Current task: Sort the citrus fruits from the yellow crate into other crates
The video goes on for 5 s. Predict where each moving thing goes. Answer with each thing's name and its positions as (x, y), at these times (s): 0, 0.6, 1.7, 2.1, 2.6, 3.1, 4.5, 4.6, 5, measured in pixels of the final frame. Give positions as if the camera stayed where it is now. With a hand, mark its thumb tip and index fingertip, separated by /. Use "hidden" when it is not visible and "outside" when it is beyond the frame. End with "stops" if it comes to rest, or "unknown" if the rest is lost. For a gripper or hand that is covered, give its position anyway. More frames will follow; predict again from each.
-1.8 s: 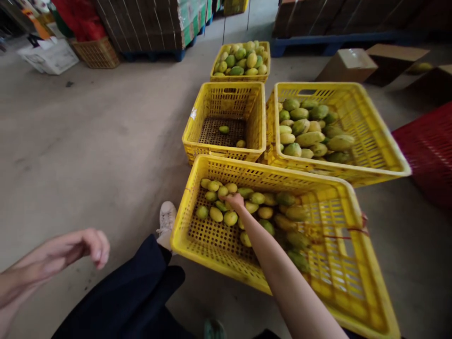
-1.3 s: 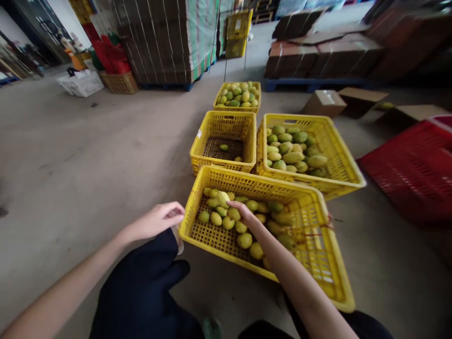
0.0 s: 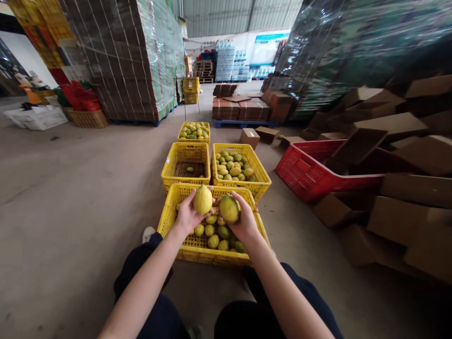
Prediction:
yellow-green lemon: (203, 200) (194, 201) (196, 201) (194, 206) (191, 221) (192, 215) (195, 200) (195, 199) (199, 190)
green-tipped yellow lemon: (229, 209) (228, 204) (220, 204) (220, 209) (221, 224) (222, 219) (219, 204) (218, 205) (224, 192)
left hand: (199, 188)/(211, 190) (192, 193)/(195, 184) (191, 191)/(198, 186) (190, 189)/(193, 194) (196, 191)/(189, 215) (194, 189)/(193, 203) (189, 195)/(197, 191) (190, 193)/(197, 191) (208, 196)/(192, 180)
right hand: (230, 192)/(225, 197) (232, 188)/(225, 187) (223, 192)/(219, 189) (221, 191)/(219, 196) (215, 203)/(215, 216) (218, 199)/(218, 207) (225, 194)/(219, 197) (223, 194)/(218, 197) (215, 196)/(226, 183)

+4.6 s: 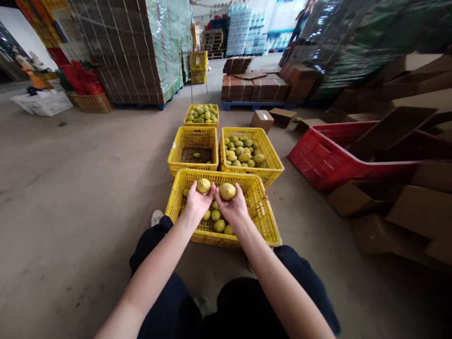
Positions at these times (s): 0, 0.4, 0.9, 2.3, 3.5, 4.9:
yellow-green lemon: (203, 186) (208, 176) (208, 181) (210, 176) (206, 171) (206, 177)
green-tipped yellow lemon: (227, 191) (235, 178) (229, 181) (229, 178) (225, 174) (226, 181)
left hand: (198, 180)/(206, 177) (218, 183)/(201, 166) (215, 193)/(204, 173) (207, 182)/(205, 175) (202, 176)/(200, 175) (201, 176)/(201, 176)
right hand: (233, 180)/(228, 183) (225, 182)/(237, 169) (221, 192)/(232, 173) (227, 187)/(228, 176) (233, 182)/(235, 175) (226, 183)/(224, 177)

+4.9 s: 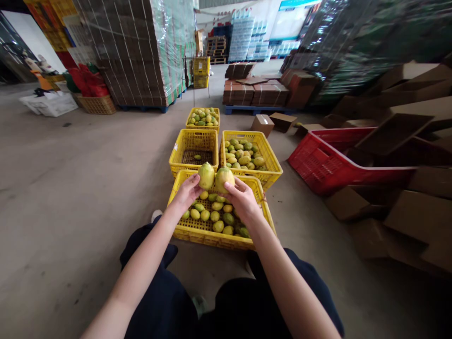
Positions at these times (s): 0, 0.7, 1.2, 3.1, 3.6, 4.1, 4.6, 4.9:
yellow-green lemon: (206, 175) (206, 176) (197, 185) (199, 155) (210, 159) stops
green-tipped yellow lemon: (225, 180) (224, 179) (234, 187) (283, 194) (248, 202) (227, 218) hidden hidden
left hand: (201, 175)/(201, 175) (201, 176)/(201, 175) (191, 177)/(202, 171) (198, 166)/(199, 174) (206, 236)/(203, 229) (199, 222)/(197, 213) (198, 223)/(196, 215) (199, 226)/(197, 220)
right hand: (224, 182)/(223, 176) (228, 180)/(224, 180) (241, 179)/(229, 174) (287, 187)/(285, 179) (245, 193)/(243, 190) (226, 198)/(219, 200) (232, 202)/(228, 199) (223, 199)/(219, 196)

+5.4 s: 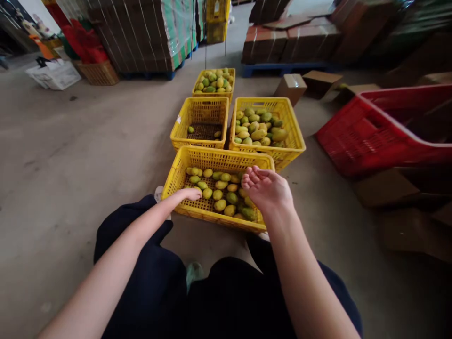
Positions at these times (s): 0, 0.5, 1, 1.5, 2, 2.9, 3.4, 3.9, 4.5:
large green lemon: hidden hidden (219, 166) (248, 177) (258, 179) (257, 176) (288, 191) (279, 189) (239, 169)
smooth pale yellow lemon: (189, 170) (189, 170) (189, 170) (189, 170) (189, 170) (189, 170) hidden hidden (201, 160)
left hand: (199, 199)/(201, 201) (204, 200)/(215, 193) (221, 177)/(222, 158) (208, 177)/(207, 179) (196, 180)/(198, 172) (204, 190)/(202, 188) (193, 175)/(193, 170) (206, 185)/(201, 186) (199, 164)/(204, 161)
right hand: (255, 173)/(257, 164) (272, 164)/(274, 162) (260, 167)/(261, 165) (252, 163)/(251, 168) (263, 166)/(259, 169) (261, 164)/(258, 167) (290, 184)/(289, 182) (281, 179)/(278, 178) (248, 158)/(240, 161)

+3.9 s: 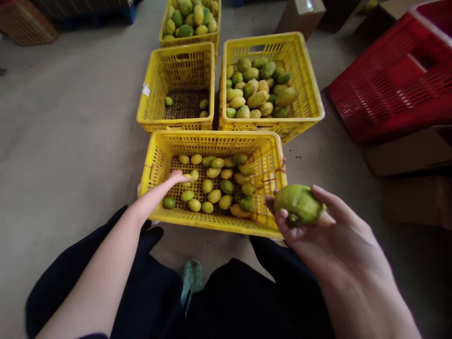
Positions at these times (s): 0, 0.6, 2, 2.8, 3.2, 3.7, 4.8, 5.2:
large green lemon: (298, 204) (231, 195) (214, 212) (231, 220) (221, 210) (216, 213) (222, 236) (222, 241)
smooth pale yellow lemon: hidden (146, 207) (80, 221) (144, 228) (155, 221) (149, 222) (116, 272) (112, 284)
left hand: (194, 177)/(188, 179) (150, 203)/(167, 185) (84, 192)/(146, 169) (149, 175)/(153, 170) (158, 175)/(162, 163) (157, 176)/(157, 168) (146, 186)/(133, 211) (144, 179)/(135, 215)
right hand: (302, 189)/(295, 183) (248, 177)/(234, 180) (232, 206)/(226, 187) (255, 185)/(242, 176) (243, 178)/(242, 171) (232, 177)/(234, 176) (241, 199)/(236, 195) (243, 205)/(238, 199)

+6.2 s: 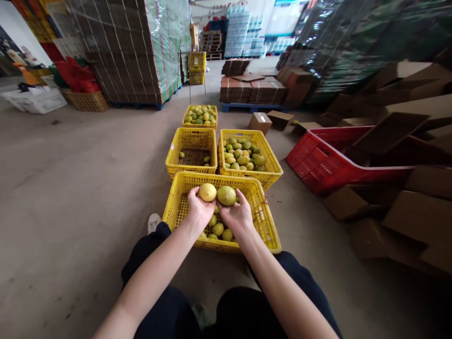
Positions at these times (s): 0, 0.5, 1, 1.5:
smooth pale yellow lemon: (207, 192) (206, 191) (206, 188) (207, 182)
left hand: (200, 186)/(202, 184) (199, 185)/(203, 183) (199, 184)/(210, 182) (203, 176)/(204, 175)

